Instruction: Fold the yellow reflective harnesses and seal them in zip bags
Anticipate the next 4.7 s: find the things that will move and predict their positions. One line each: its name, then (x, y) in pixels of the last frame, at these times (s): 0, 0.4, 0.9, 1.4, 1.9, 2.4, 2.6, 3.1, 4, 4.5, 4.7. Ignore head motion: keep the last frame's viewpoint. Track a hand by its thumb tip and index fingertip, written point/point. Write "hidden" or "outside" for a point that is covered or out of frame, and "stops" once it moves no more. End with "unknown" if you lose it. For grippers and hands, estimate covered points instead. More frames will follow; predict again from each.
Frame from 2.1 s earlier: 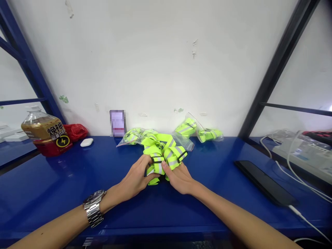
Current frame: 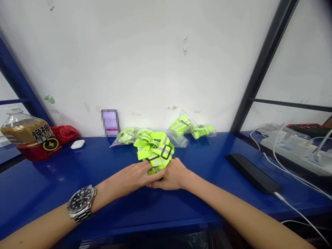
right hand: (149, 184)/(147, 167) (148, 185)/(150, 171) (150, 186)/(154, 176) (155, 185)/(153, 168) (149, 187)/(157, 174) (154, 184)/(156, 175) (160, 181)/(157, 171) (165, 170)/(162, 165) (170, 170)/(161, 160) (165, 171)/(160, 161) (163, 171)/(159, 164)

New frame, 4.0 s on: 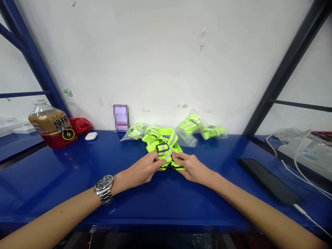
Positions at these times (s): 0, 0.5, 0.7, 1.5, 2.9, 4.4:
yellow reflective harness: (163, 147) (163, 147) (163, 147) (161, 152) (161, 153) (160, 155)
left hand: (158, 167)/(166, 163) (154, 164)/(166, 153) (158, 165)/(166, 157) (162, 155)/(159, 151) (160, 176)/(158, 165) (154, 171)/(158, 163)
right hand: (177, 167)/(169, 157) (173, 168)/(168, 158) (171, 168)/(167, 161) (166, 155)/(168, 152) (165, 179)/(165, 164) (166, 174)/(166, 168)

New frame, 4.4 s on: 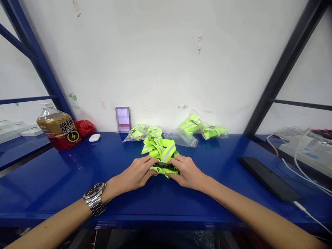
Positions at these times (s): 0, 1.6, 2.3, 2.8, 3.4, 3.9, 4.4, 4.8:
right hand: (167, 173)/(168, 167) (167, 153)/(167, 152) (163, 164)/(172, 164) (164, 164)/(172, 165) (162, 169)/(171, 167) (170, 172)/(164, 149) (173, 162)/(166, 153) (172, 166)/(167, 157)

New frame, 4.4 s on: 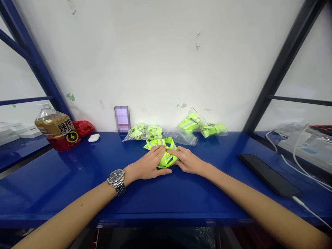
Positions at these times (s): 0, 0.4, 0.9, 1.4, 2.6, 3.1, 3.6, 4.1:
yellow reflective harness: (164, 153) (165, 154) (168, 160) (169, 155) (167, 153) (166, 155) (172, 157) (173, 156)
left hand: (171, 172)/(171, 151) (167, 167)/(168, 151) (168, 165)/(159, 169) (170, 144)/(164, 152) unknown
right hand: (173, 161)/(166, 152) (172, 165)/(167, 156) (171, 164)/(176, 171) (174, 144)/(175, 148) (167, 158)/(170, 150) (166, 159)/(169, 150) (167, 167)/(168, 153) (174, 156)/(168, 150)

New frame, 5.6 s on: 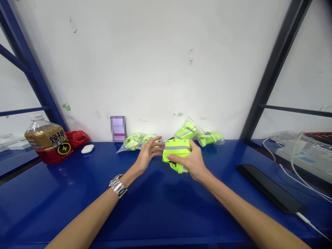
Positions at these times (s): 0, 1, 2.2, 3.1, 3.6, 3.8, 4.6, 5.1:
yellow reflective harness: (176, 154) (171, 162) (168, 158) (168, 158) (167, 152) (172, 158) (173, 160) (173, 161)
left hand: (156, 140)/(164, 138) (179, 164)/(179, 154) (175, 159)/(174, 150) (177, 164)/(175, 155) (175, 160)/(173, 150) (177, 167)/(174, 156) (179, 174)/(180, 159) (178, 175)/(178, 158)
right hand: (169, 158)/(177, 143) (172, 170)/(173, 152) (171, 176)/(171, 142) (178, 161)/(175, 147) (173, 168)/(173, 142) (176, 157)/(170, 148) (173, 170)/(170, 162) (173, 172)/(169, 160)

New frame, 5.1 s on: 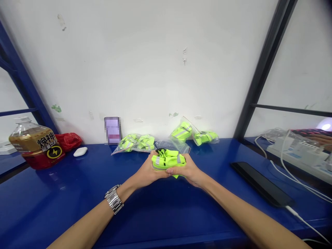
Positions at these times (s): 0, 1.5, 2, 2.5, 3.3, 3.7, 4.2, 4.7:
yellow reflective harness: (168, 161) (172, 159) (171, 160) (198, 138) (187, 144) (180, 148) (171, 159) (168, 163)
clear zip bag: (174, 146) (174, 146) (174, 146) (177, 148) (150, 169) (141, 174) (139, 169) (140, 167)
left hand: (174, 175)/(174, 159) (172, 171)/(175, 158) (172, 165)/(175, 161) (177, 154)/(178, 139) (160, 189)/(160, 159) (166, 177)/(162, 145) (158, 177)/(156, 149) (157, 178)/(163, 151)
right hand: (168, 173)/(164, 161) (170, 167)/(167, 158) (169, 168)/(166, 159) (194, 137)/(196, 133) (183, 146)/(184, 139) (178, 156)/(178, 147) (185, 165)/(169, 150) (180, 166)/(165, 155)

